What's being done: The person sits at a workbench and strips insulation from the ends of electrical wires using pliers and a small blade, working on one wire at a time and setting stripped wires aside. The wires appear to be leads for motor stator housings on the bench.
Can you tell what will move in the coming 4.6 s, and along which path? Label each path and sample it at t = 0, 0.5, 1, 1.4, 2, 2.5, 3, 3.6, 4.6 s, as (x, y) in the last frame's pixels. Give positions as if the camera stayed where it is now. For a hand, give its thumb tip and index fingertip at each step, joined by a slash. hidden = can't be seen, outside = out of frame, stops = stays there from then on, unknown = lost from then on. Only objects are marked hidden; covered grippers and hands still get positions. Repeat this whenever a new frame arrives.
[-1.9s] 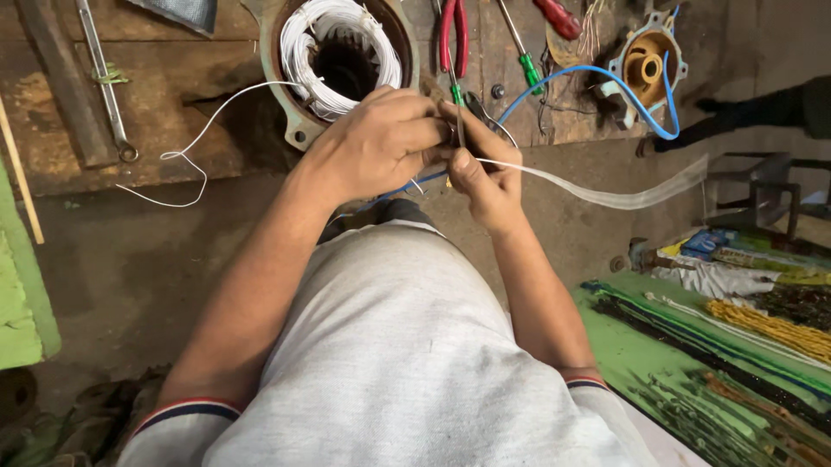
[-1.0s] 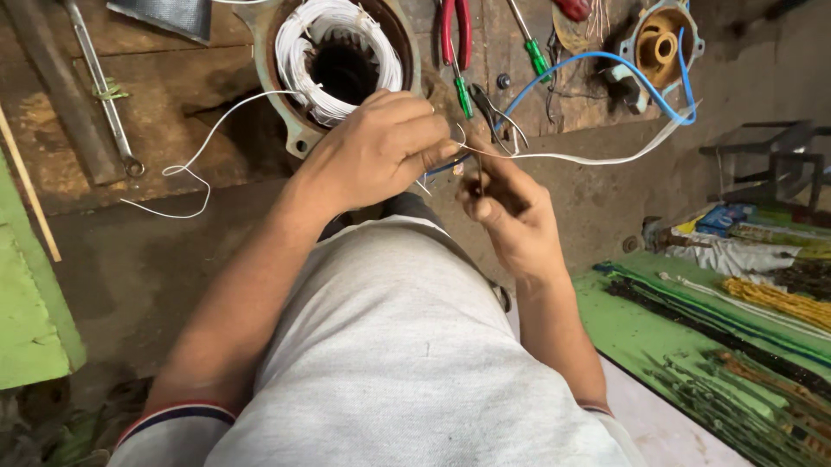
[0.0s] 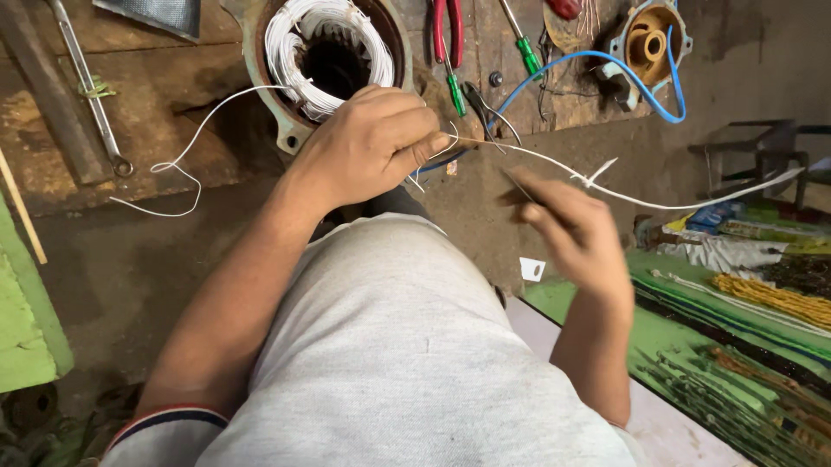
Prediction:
small dark knife blade: (526, 192) (467, 114) (590, 134) (522, 112) (552, 130) (512, 98) (520, 135) (496, 127) (496, 185)
white insulated wire lead: (591, 184) (570, 175) (626, 154) (607, 97) (625, 147) (611, 123) (617, 138) (575, 44) (576, 99)
left hand: (447, 146)/(417, 140) (452, 141)/(428, 135) (460, 128)/(432, 129) (459, 116)/(429, 121) (478, 126)/(455, 122) (476, 122)/(461, 112) (468, 130)/(449, 124) (461, 122)/(436, 122) (445, 152)/(418, 144)
right hand: (527, 207)/(529, 165) (446, 146)/(463, 90) (560, 149)/(548, 96) (501, 151)/(487, 89) (554, 153)/(548, 120) (495, 129)/(489, 69) (512, 151)/(498, 118) (508, 150)/(478, 106) (505, 196)/(501, 153)

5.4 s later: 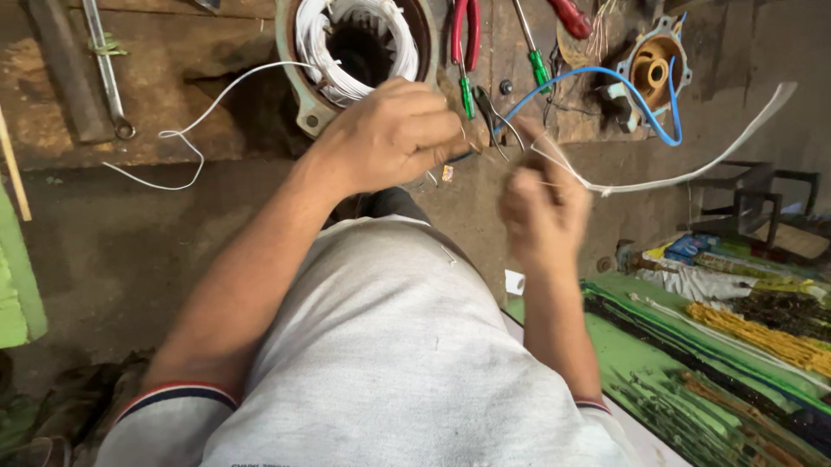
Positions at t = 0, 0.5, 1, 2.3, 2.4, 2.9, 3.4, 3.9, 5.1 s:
small dark knife blade: (530, 175) (492, 170) (488, 174) (515, 175) (526, 154) (477, 148) (537, 165) (478, 162) (485, 177)
white insulated wire lead: (597, 189) (592, 129) (592, 143) (593, 101) (602, 155) (591, 199) (593, 121) (581, 122) (583, 155)
left hand: (466, 153)/(442, 139) (459, 144)/(444, 137) (453, 149)/(448, 143) (467, 150)/(444, 147) (468, 151)/(445, 150) (459, 164)/(447, 149) (467, 154)/(443, 145) (455, 152)/(441, 143) (448, 143)/(447, 140)
right hand: (524, 178)/(530, 128) (483, 187)/(479, 142) (486, 184)/(487, 149) (510, 177)/(508, 144) (504, 162)/(507, 124) (459, 166)/(471, 122) (526, 189)/(530, 157) (483, 171)/(472, 140) (490, 190)/(483, 158)

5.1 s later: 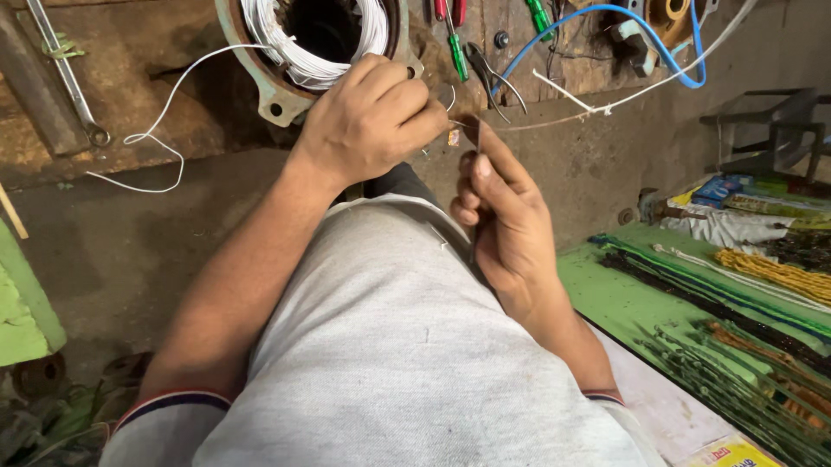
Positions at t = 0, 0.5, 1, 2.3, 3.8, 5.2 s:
small dark knife blade: (479, 149) (518, 162) (487, 133) (551, 99) (492, 86) (549, 142)
white insulated wire lead: (591, 113) (602, 118) (624, 113) (644, 117) (623, 38) (613, 107)
left hand: (432, 114)/(431, 111) (444, 131)/(418, 119) (458, 126)/(427, 119) (482, 96)/(454, 90) (469, 111)/(433, 110) (458, 127)/(424, 121)
right hand: (484, 164)/(477, 126) (521, 179)/(522, 122) (489, 155)/(485, 115) (538, 123)/(525, 88) (494, 105)/(478, 47) (530, 164)/(531, 114)

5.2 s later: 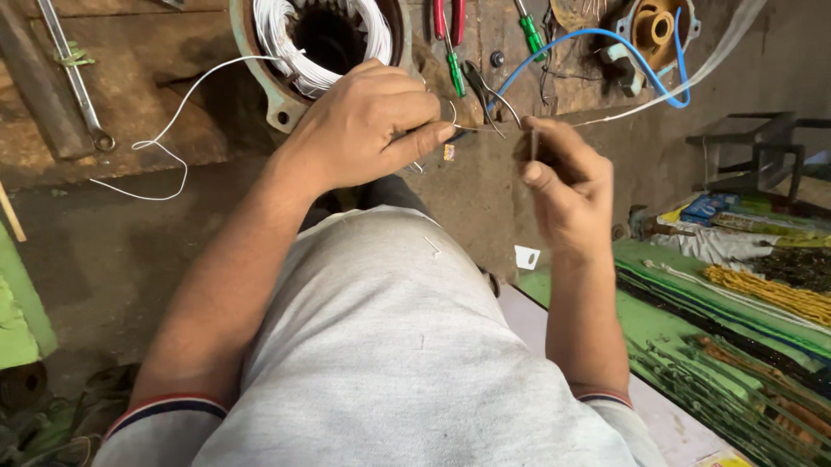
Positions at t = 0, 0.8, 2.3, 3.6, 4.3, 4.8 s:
small dark knife blade: (534, 153) (458, 113) (606, 160) (548, 156) (473, 143) (483, 158)
white insulated wire lead: (591, 122) (585, 93) (601, 144) (528, 102) (274, 47) (418, 41)
left hand: (450, 137)/(418, 131) (437, 140)/(423, 130) (447, 136)/(420, 137) (432, 130)/(426, 110) outside (245, 92)/(232, 106)
right hand: (517, 173)/(518, 128) (457, 121)/(443, 92) (582, 177)/(590, 135) (558, 151)/(558, 113) (473, 162)/(470, 131) (477, 173)/(472, 137)

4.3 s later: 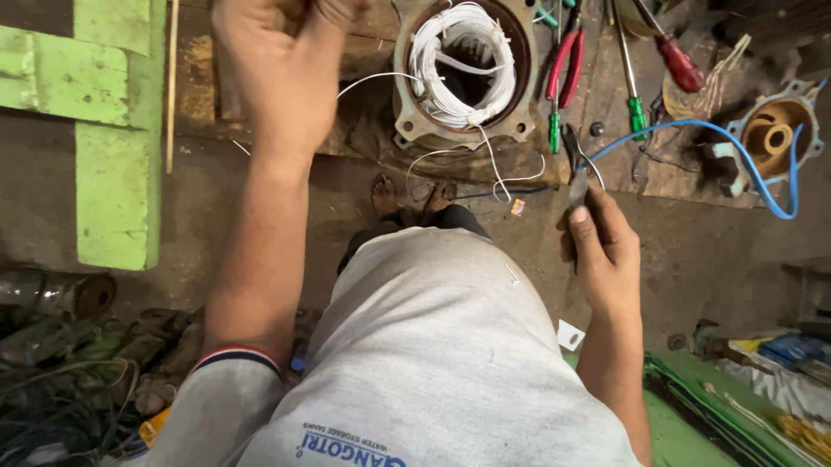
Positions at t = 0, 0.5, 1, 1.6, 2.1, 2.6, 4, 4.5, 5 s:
small dark knife blade: (578, 195) (588, 210) (527, 228) (561, 158) (548, 179) outside (543, 160) (529, 175) (608, 279)
white insulated wire lead: (457, 64) (570, 73) (662, 80) stops
white insulated wire lead: (501, 192) (501, 192) (567, 179) (632, 254) (591, 284) (723, 258) (644, 251) (641, 261) (601, 284)
left hand: outside (414, 96)/(394, 106) (540, 148)/(549, 125) (544, 149)/(546, 132) (528, 181)/(528, 160) (547, 176)/(527, 162) (529, 184)/(506, 169) (498, 171)/(507, 168) (521, 178)/(514, 171)
right hand: (574, 212)/(576, 183) (580, 223)/(581, 189) (541, 251)/(537, 186) (554, 180)/(561, 130) (536, 195)/(558, 163) outside (517, 188)/(542, 137) (515, 188)/(527, 149) (580, 281)/(601, 235)

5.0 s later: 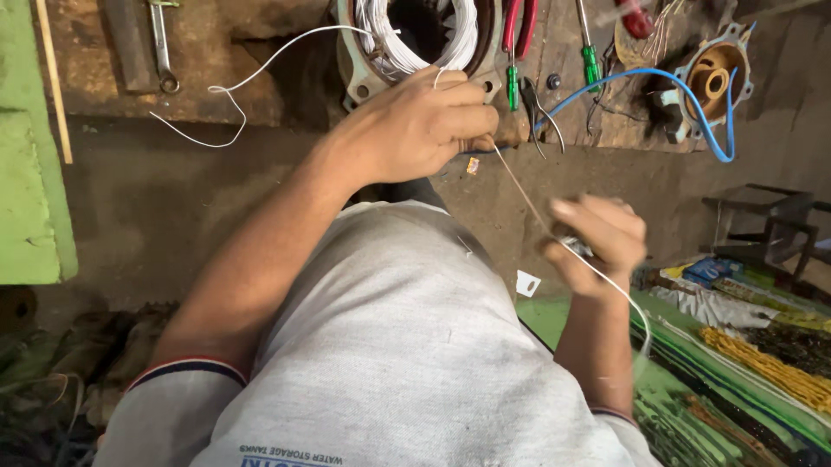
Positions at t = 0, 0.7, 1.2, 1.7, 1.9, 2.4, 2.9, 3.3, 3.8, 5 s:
small dark knife blade: (571, 241) (514, 158) (504, 165) (582, 214) (522, 187) (602, 216) (512, 147) (550, 161) (536, 170) (544, 95)
white insulated wire lead: (565, 246) (593, 97) (598, 135) (609, 152) (606, 130) (604, 181) (624, 143) (610, 177) (620, 158) (635, 69)
left hand: (479, 142)/(471, 135) (481, 138)/(473, 133) (474, 150)/(469, 140) (480, 151)/(471, 138) (479, 148)/(472, 138) (483, 150)/(472, 139) (483, 152)/(474, 138) (491, 148)/(474, 136) (496, 150)/(479, 136) (528, 116)/(499, 114)
right hand: (544, 245)/(563, 197) (520, 176)/(503, 137) (503, 177)/(503, 142) (575, 222)/(576, 175) (529, 202)/(521, 155) (570, 216)/(585, 174) (501, 163)/(515, 114) (555, 176)/(548, 133) (514, 196)/(525, 143) (531, 120)/(531, 59)

